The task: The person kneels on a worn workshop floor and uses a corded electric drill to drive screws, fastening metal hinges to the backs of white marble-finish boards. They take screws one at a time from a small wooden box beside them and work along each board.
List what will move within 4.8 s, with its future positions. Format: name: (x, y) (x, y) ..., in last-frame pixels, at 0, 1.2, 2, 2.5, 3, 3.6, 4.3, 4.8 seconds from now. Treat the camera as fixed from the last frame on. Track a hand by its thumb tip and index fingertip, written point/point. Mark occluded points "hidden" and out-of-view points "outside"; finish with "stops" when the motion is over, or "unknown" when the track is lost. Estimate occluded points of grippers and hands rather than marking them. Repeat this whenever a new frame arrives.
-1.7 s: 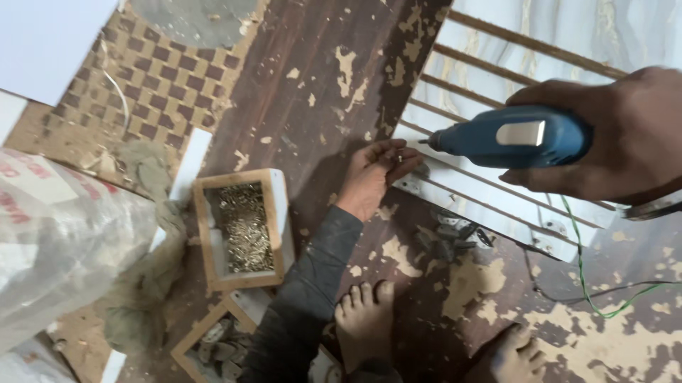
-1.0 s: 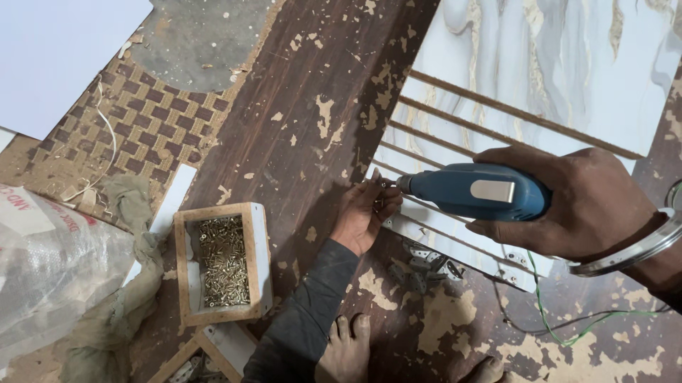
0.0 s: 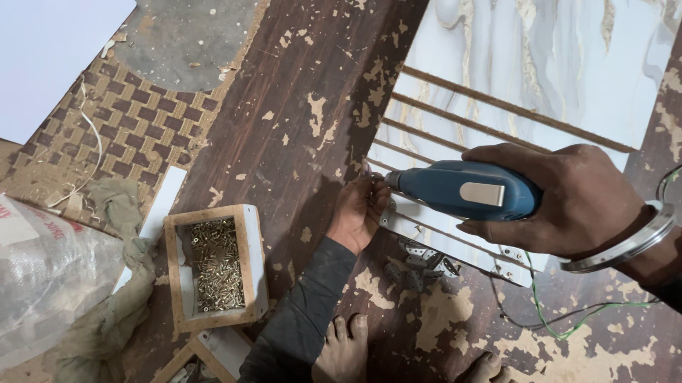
blue corded electric drill: (469, 190) (439, 200) (420, 216) (411, 219) (474, 215) (535, 266) (557, 276) (550, 268)
small brass screw: (378, 178) (381, 201) hidden hidden hidden hidden hidden hidden
small brass screw: hidden hidden hidden hidden hidden (414, 209) (426, 201) (426, 196)
left hand: (369, 172)/(377, 176) (365, 205)/(385, 199) (346, 176)/(356, 169) (381, 206)/(373, 183) (345, 184)/(356, 180) (415, 205)/(429, 193) (430, 192)/(436, 194) (426, 180)/(431, 191)
right hand: (473, 233)/(472, 155) (448, 236)/(441, 172) (436, 251)/(432, 199) (435, 216)/(425, 193) (484, 252)/(474, 184) (538, 308)/(554, 240) (557, 322)/(578, 255) (550, 310)/(571, 242)

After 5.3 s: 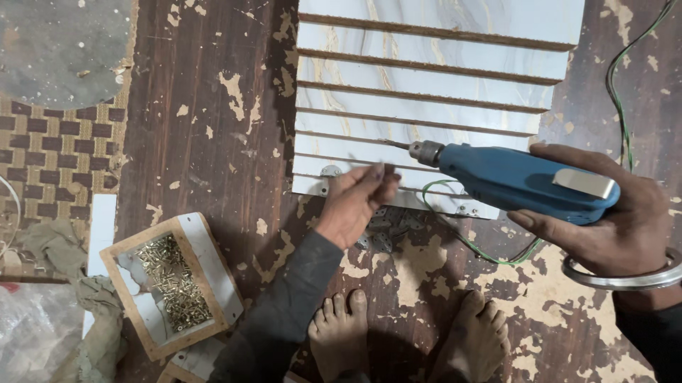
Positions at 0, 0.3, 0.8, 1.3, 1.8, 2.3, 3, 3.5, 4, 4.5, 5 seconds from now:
blue corded electric drill: (522, 182) (532, 194) (573, 186) (667, 221) (666, 217) (646, 216) (653, 220) (640, 214) (638, 215) (640, 221) (655, 215)
round metal hinge: hidden hidden (384, 212) (425, 189) (469, 163) (480, 168) (486, 166) stops
small brass screw: (383, 140) (386, 158) (423, 137) (516, 138) (501, 145) (501, 145) (494, 139) (472, 143) (475, 144) (473, 151) (484, 172)
left hand: (378, 169)/(387, 167) (365, 216)/(369, 215) (399, 205)/(388, 203) (460, 170)/(455, 167) (468, 178)/(459, 160) (479, 180)/(469, 165) (488, 139)/(477, 144) (465, 144)/(471, 142) (465, 146)/(468, 144) (462, 146)/(468, 147) (474, 176)/(469, 178)
right hand: (519, 219)/(542, 153) (525, 227)/(545, 165) (563, 215)/(591, 153) (655, 256)/outside (644, 243)/outside (643, 242)/(669, 190) (645, 245)/(676, 192) (630, 243)/(665, 188) (625, 240)/(665, 189) (626, 248)/(660, 189) (625, 248)/(650, 194)

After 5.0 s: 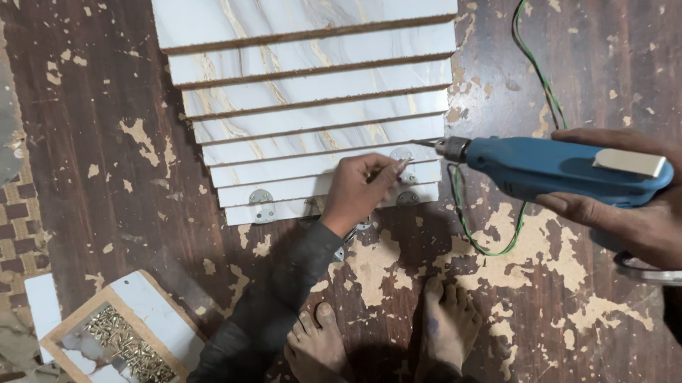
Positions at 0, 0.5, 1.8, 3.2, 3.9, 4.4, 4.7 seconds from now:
blue corded electric drill: (568, 170) (561, 179) (509, 216) (525, 169) (529, 164) (499, 133) (491, 132)
small brass screw: (406, 162) hidden (366, 183) (413, 156) stops
left hand: (399, 167)/(398, 168) (399, 165)/(396, 163) (359, 166)/(368, 172) (408, 162)/(420, 154) (405, 174)/(416, 151) (389, 169)/(398, 156) (389, 170)/(398, 155)
right hand: (547, 210)/(561, 148) (546, 212)/(558, 155) (512, 251)/(514, 186) (526, 200)/(527, 136) (526, 196)/(530, 134) (504, 167)/(497, 108) (501, 167)/(482, 109)

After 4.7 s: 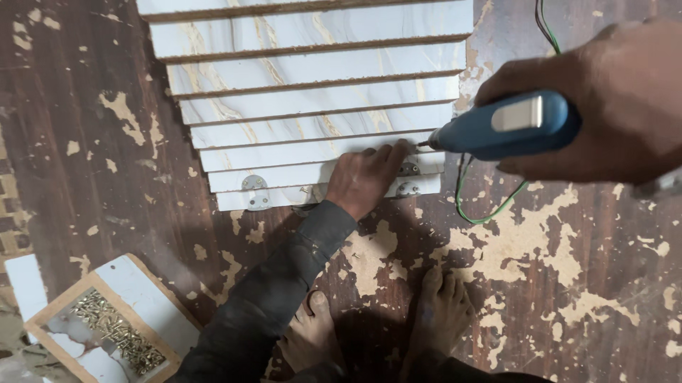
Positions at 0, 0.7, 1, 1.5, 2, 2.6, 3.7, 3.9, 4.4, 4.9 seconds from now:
blue corded electric drill: (505, 127) (485, 163) (468, 168) (480, 156) (539, 179) (531, 182) (505, 170) (498, 163) (483, 154) (467, 174)
small brass screw: hidden hidden hidden hidden hidden (380, 136) (402, 145) (399, 145) (396, 145) hidden
left hand: (391, 160)/(401, 144) (402, 163)/(402, 144) (402, 159)/(401, 144) (397, 155)/(391, 149) (363, 123)/(373, 121) (373, 120)/(385, 134) (393, 136)/(411, 147) (383, 134)/(413, 141) (373, 138)/(401, 149) (385, 155)/(374, 147)
right hand: (512, 166)/(496, 101) (510, 195)/(467, 128) (499, 204)/(447, 148) (500, 181)/(471, 129) (518, 220)/(538, 135) (528, 227)/(532, 139) (500, 210)/(496, 136) (503, 203)/(500, 131) (492, 191)/(476, 125) (469, 195)/(444, 146)

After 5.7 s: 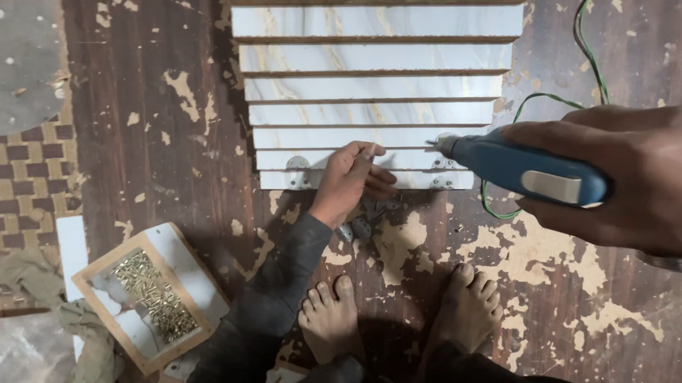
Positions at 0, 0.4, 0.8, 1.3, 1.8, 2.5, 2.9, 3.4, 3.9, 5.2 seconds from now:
blue corded electric drill: (526, 170) (468, 170) (437, 178) (432, 187) (428, 199) (453, 182) (445, 160) (405, 144) (389, 147) (316, 134)
round metal hinge: hidden hidden hidden hidden hidden hidden (316, 159) (301, 142) stops
small brass screw: hidden (342, 149) (329, 158) (327, 164) (322, 171) (331, 163) (315, 142) (298, 139) (288, 146) hidden
left hand: (374, 154)/(382, 158) (340, 152)/(356, 144) (321, 152)/(336, 156) (318, 154)/(332, 163) (316, 158)/(329, 171) (344, 236)/(331, 219) (314, 167)/(305, 165) (289, 149)/(289, 143) (286, 148)/(290, 142) (296, 154)/(295, 141)
right hand: (532, 204)/(508, 133) (477, 215)/(459, 135) (443, 220)/(434, 148) (437, 230)/(430, 161) (436, 236)/(423, 168) (453, 220)/(447, 150) (449, 197)/(443, 123) (415, 181)/(400, 114) (400, 176)/(381, 113) (333, 142)/(308, 117)

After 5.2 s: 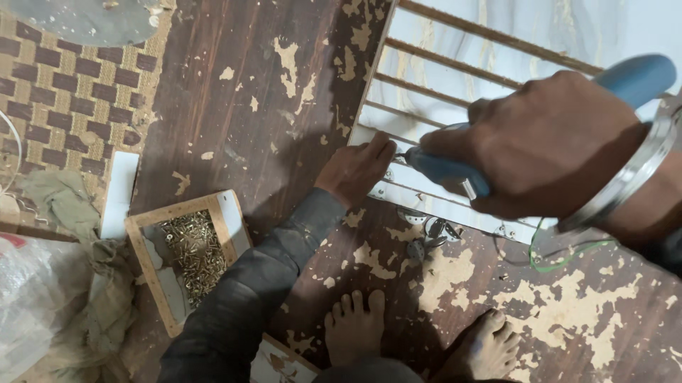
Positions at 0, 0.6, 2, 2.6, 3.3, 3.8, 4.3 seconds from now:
blue corded electric drill: (453, 165) (498, 168) (503, 192) (470, 168) (463, 160) (430, 162) (433, 176)
left hand: (382, 162)/(386, 150) (326, 131)/(328, 128) (362, 143)/(369, 146) (369, 128)/(395, 148) (368, 134)/(397, 148) (288, 117)/(324, 129) (299, 122)/(311, 118)
right hand: (477, 181)/(445, 144) (505, 206)/(486, 130) (510, 240)/(495, 149) (481, 201)/(470, 128) (482, 195)/(471, 121) (452, 194)/(426, 133) (456, 172)/(430, 146)

